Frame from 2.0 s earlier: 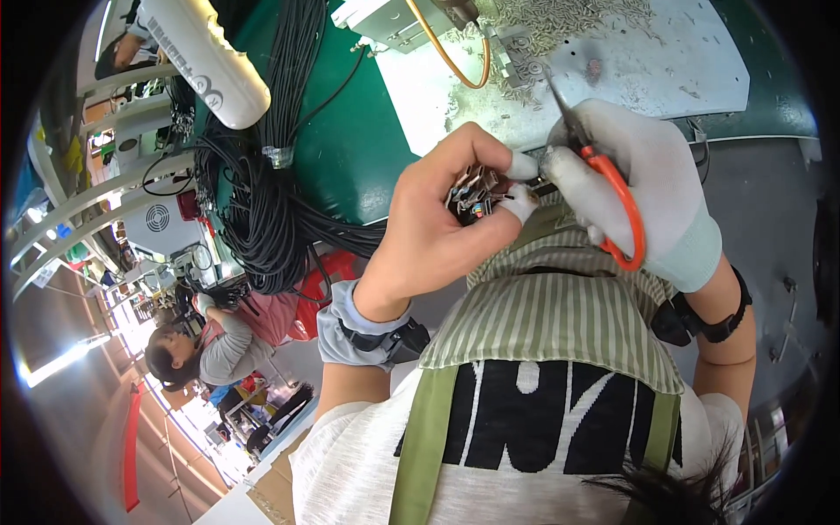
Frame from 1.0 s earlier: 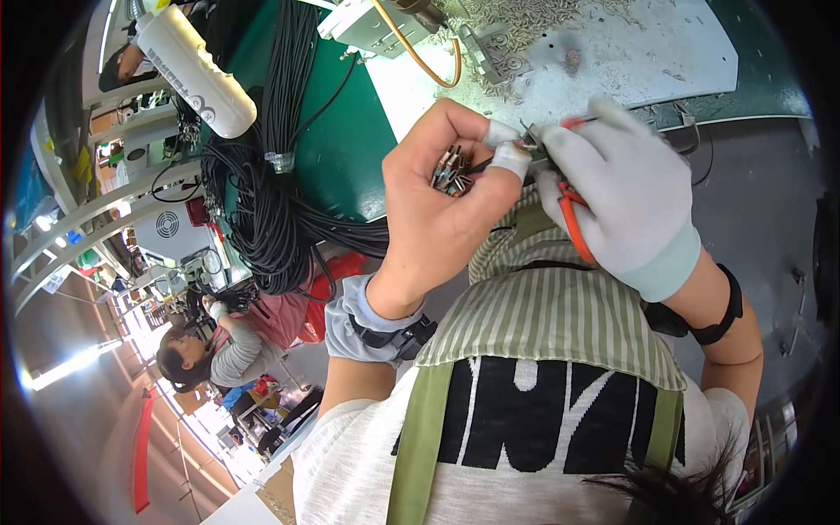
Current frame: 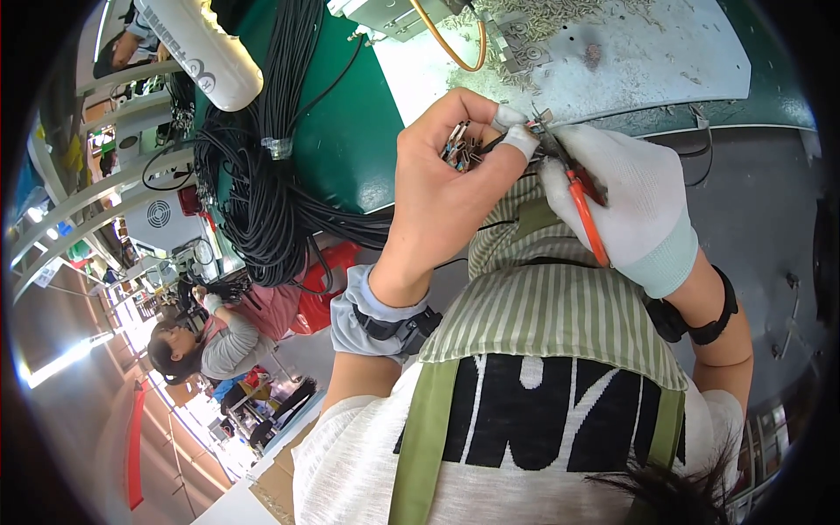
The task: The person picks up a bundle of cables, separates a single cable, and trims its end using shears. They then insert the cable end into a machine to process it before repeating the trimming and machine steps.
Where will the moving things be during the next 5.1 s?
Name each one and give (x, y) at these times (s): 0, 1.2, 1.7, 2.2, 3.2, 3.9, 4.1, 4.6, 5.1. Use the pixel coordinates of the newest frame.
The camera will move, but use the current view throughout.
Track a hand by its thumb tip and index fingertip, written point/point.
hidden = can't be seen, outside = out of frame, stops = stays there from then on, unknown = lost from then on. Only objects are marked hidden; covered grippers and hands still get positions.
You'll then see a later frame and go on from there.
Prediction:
orange-handled shears: (576, 186) (573, 168) (566, 35) (576, 36) (612, 71) (619, 161) (633, 172) (588, 206) (581, 202)
bundle of black cables with metal connectors: (463, 150) (474, 134) (435, 108) (438, 105) (425, 139) (469, 202) (491, 189) (470, 173) (472, 176)
left hand: (523, 145)/(507, 133) (525, 126)/(515, 106) (469, 38)/(460, 46) (502, 56)/(476, 46) (411, 68)/(428, 58) (517, 187)/(521, 157) (539, 181)/(540, 157) (530, 161)/(516, 134) (522, 162)/(514, 143)
right hand: (559, 166)/(562, 142) (562, 146)/(569, 132) (518, 17)/(551, 51) (522, 22)/(547, 55) (576, 52)/(593, 76) (582, 155)/(583, 152) (590, 170)/(598, 187) (574, 186)/(579, 167) (565, 176)/(569, 161)

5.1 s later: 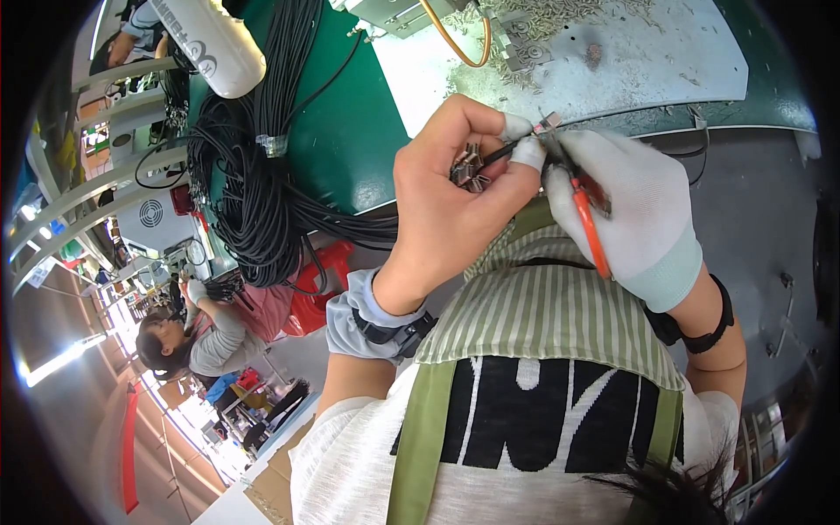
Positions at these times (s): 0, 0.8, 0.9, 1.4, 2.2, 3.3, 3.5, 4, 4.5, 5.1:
orange-handled shears: (579, 194) (575, 36) (571, 31) (573, 34) (657, 114) (619, 179) (607, 204) (594, 189) (601, 204) (579, 173)
bundle of black cables with metal connectors: (469, 168) (442, 106) (440, 100) (436, 107) (427, 156) (496, 151) (485, 148) (482, 157) (502, 182) (496, 147)
left hand: (519, 155)/(511, 135) (486, 46)/(479, 33) (487, 44)/(478, 31) (493, 57)/(482, 46) (468, 143)/(453, 98) (552, 183)/(548, 156) (546, 158)/(532, 141) (536, 148)/(517, 125) (545, 157)/(541, 134) (529, 133)/(521, 120)
right hand: (563, 168)/(567, 153) (534, 24)/(559, 55) (528, 18)/(557, 50) (517, 31)/(544, 55) (613, 112)/(630, 105) (611, 163)/(612, 142) (604, 164)/(610, 143) (589, 168)/(590, 141) (572, 195)/(583, 181) (568, 150)/(576, 138)

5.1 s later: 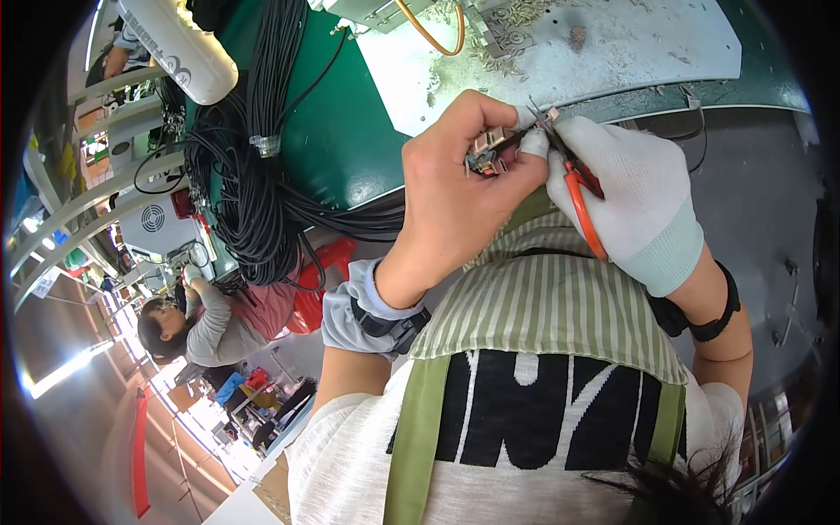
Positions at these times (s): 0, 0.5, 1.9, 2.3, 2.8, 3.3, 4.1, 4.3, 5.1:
orange-handled shears: (572, 181) (619, 90) (570, 37) (617, 130) (643, 160) (567, 159) (568, 191) (584, 173) (582, 168)
bundle of black cables with metal connectors: (487, 155) (423, 134) (436, 115) (449, 188) (429, 187) (464, 160) (460, 155) (452, 158) (482, 165)
left hand: (521, 140)/(512, 127) (456, 80)/(458, 68) (474, 61)/(473, 47) (465, 139)/(498, 121) (422, 134)/(435, 87) (482, 126)/(504, 102) (511, 141)/(495, 132) (507, 146)/(489, 135) (512, 143)/(509, 107)
right hand: (561, 157)/(569, 144) (560, 82)/(567, 89) (521, 33)/(545, 58) (571, 122)/(568, 136) (617, 152)/(619, 141) (529, 160)/(532, 169) (556, 162)/(557, 139) (566, 166)/(569, 138) (547, 153)/(548, 145)

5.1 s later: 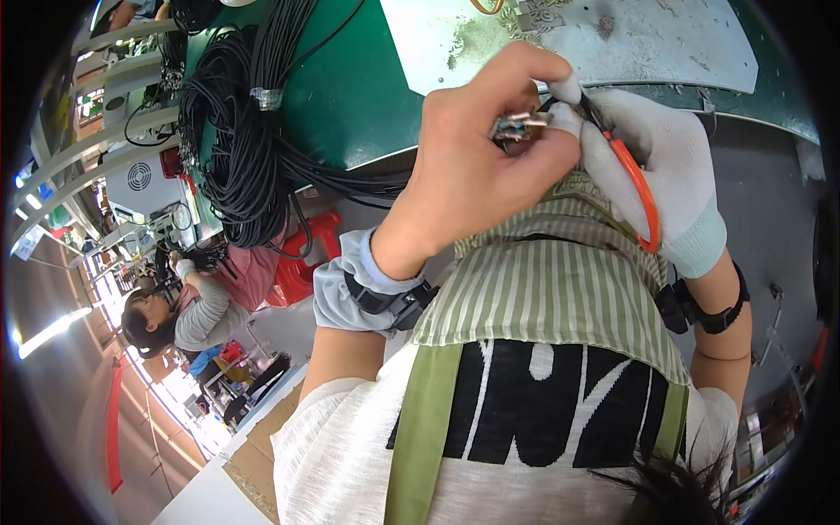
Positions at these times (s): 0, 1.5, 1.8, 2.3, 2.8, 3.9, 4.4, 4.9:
orange-handled shears: (617, 147) (637, 125) (647, 148) (656, 205) (623, 147) (611, 173) (634, 158) (595, 14)
bundle of black cables with metal connectors: (517, 130) (508, 141) (534, 197) (525, 211) (474, 134) (497, 126) (462, 98) (451, 71)
left hand: (550, 113)/(553, 76) (551, 137)/(551, 112) (554, 138)/(571, 126) (564, 196)/(586, 186) (553, 115)/(548, 109) (559, 118)/(549, 88) (515, 92)/(513, 80) (509, 16)/(499, 15)
right hand: (587, 127)/(583, 121) (616, 103)/(608, 87) (616, 131)/(597, 140) (620, 193)/(587, 173) (599, 137)/(602, 89) (607, 132)/(607, 115) (600, 116)/(597, 135) outside/(575, 23)

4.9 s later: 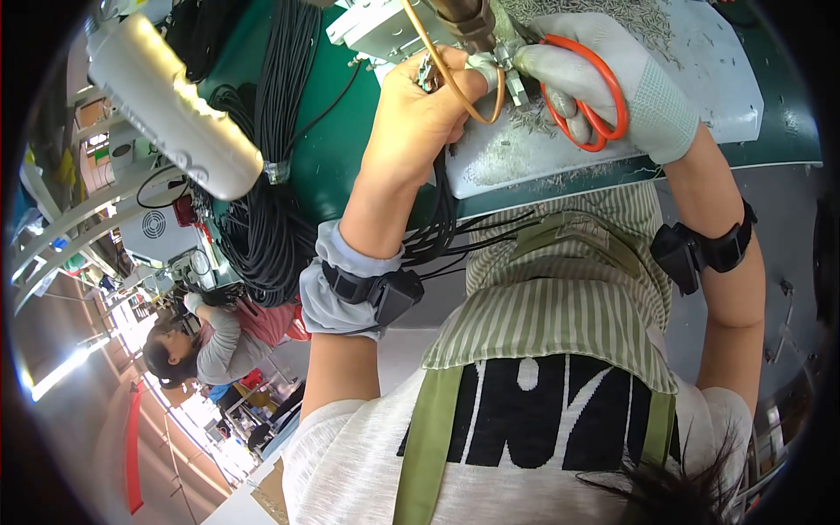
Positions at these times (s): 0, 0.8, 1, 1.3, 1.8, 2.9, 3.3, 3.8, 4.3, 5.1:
orange-handled shears: (571, 72) (576, 86) (569, 82) (567, 73) (511, 201) (577, 228) (584, 212) (576, 65) (583, 83) (593, 86)
bundle of black cables with metal connectors: (436, 142) (437, 149) (435, 148) (434, 153) (457, 211) (462, 207) (471, 178) (449, 137) (441, 147) (445, 158)
left hand: (487, 78)/(478, 75) (505, 105)/(476, 87) (501, 102)/(470, 80) (463, 95)/(467, 103) (452, 141)/(488, 157) (520, 190)/(507, 174) (520, 179)/(509, 164) (492, 73)/(482, 63) (506, 106)/(474, 82) (471, 101)/(460, 82)
right hand: (523, 54)/(551, 83) (542, 79)/(547, 95) (533, 74)/(542, 91) (522, 64)/(549, 91) (498, 192)/(505, 173) (553, 221)/(556, 202) (555, 202)/(559, 202) (536, 53)/(554, 77) (527, 67)/(558, 100) (558, 68)/(566, 90)

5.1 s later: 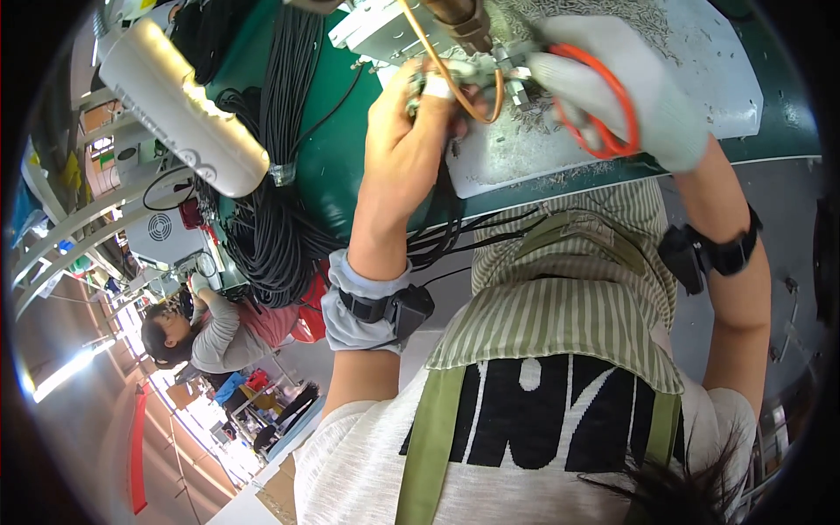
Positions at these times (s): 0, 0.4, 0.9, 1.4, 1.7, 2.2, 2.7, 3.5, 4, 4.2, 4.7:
orange-handled shears: (584, 81) (563, 184) (600, 232) (584, 228) (606, 197) (561, 211) (562, 208) (529, 77) (583, 88) (584, 87) (576, 76)
bundle of black cables with metal connectors: (441, 157) (499, 204) (497, 192) (483, 175) (455, 184) (466, 172) (453, 179) (407, 143) (446, 144) (450, 143) (446, 133)
left hand: (465, 101)/(454, 82) (522, 213)/(525, 159) (514, 227)/(526, 188) (518, 184)/(512, 164) (501, 172)/(483, 150) (498, 177)/(492, 147) (491, 174)/(472, 155) (435, 86)/(424, 90) (509, 105)/(475, 94) (510, 109)/(482, 96) (500, 101)/(478, 82)
right hand: (548, 65)/(558, 87) (548, 180)/(547, 162) (586, 180)/(580, 166) (577, 186)/(587, 174) (580, 198)/(582, 172) (548, 193)/(555, 180) (525, 210)/(540, 210) (495, 73)/(513, 92) (520, 85)/(544, 95) (525, 95)/(549, 99) (514, 76)/(542, 91)

